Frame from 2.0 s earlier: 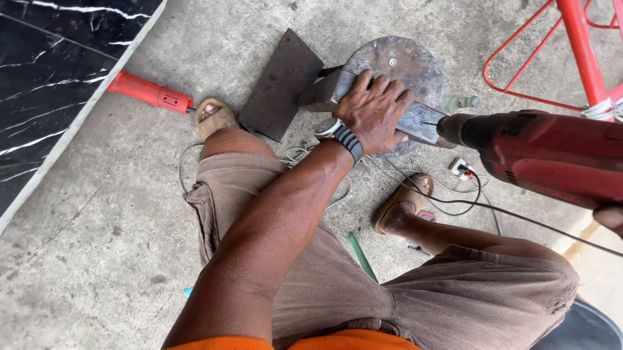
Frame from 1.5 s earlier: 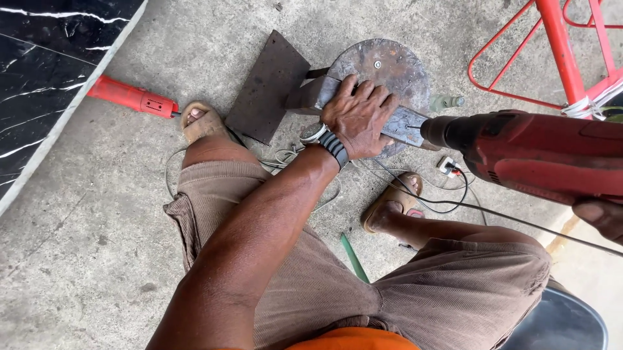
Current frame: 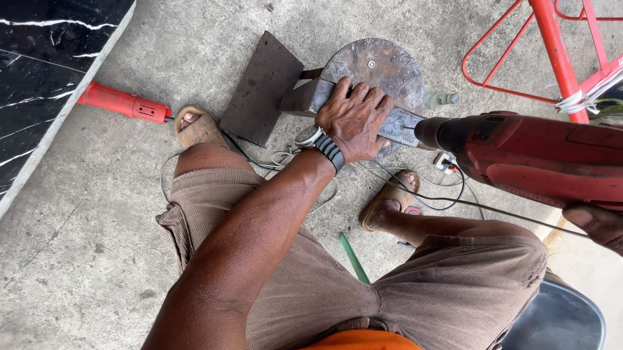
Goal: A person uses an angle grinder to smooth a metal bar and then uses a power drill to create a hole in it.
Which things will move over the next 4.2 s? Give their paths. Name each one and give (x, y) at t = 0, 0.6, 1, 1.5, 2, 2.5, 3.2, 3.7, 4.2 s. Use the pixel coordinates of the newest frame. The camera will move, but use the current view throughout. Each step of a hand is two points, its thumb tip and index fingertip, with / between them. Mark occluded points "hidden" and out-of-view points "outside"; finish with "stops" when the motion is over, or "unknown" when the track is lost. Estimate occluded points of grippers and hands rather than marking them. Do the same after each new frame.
right hand: (568, 211)/(573, 174) (572, 214)/(576, 181) (569, 212)/(567, 178) (569, 214)/(570, 186) (567, 211)/(570, 180) (564, 208)/(553, 170) (565, 209)/(559, 175) (562, 208)/(548, 170) (562, 209)/(549, 170)

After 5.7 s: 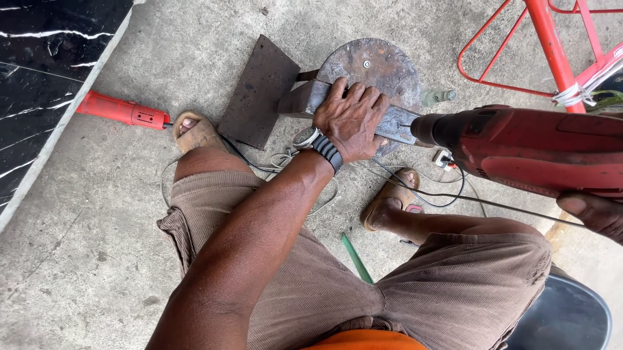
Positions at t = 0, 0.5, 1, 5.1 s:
dark red corded power drill: (529, 148) (565, 132) (597, 118) hidden

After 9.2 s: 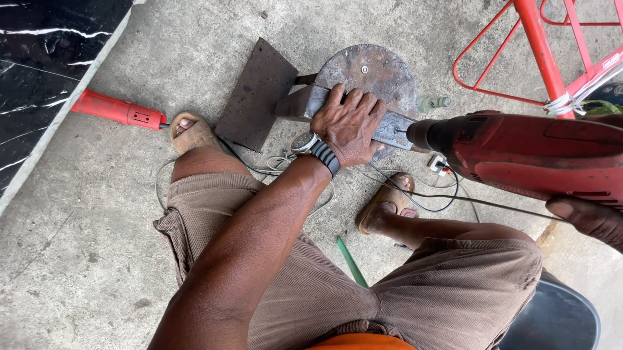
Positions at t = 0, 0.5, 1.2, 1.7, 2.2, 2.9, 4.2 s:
right hand: (551, 204)/(534, 155) (548, 203)/(543, 159) (549, 203)/(546, 155) (549, 203)/(534, 152) (551, 200)/(559, 136) (552, 201)/(572, 126) (553, 199)/(572, 126)

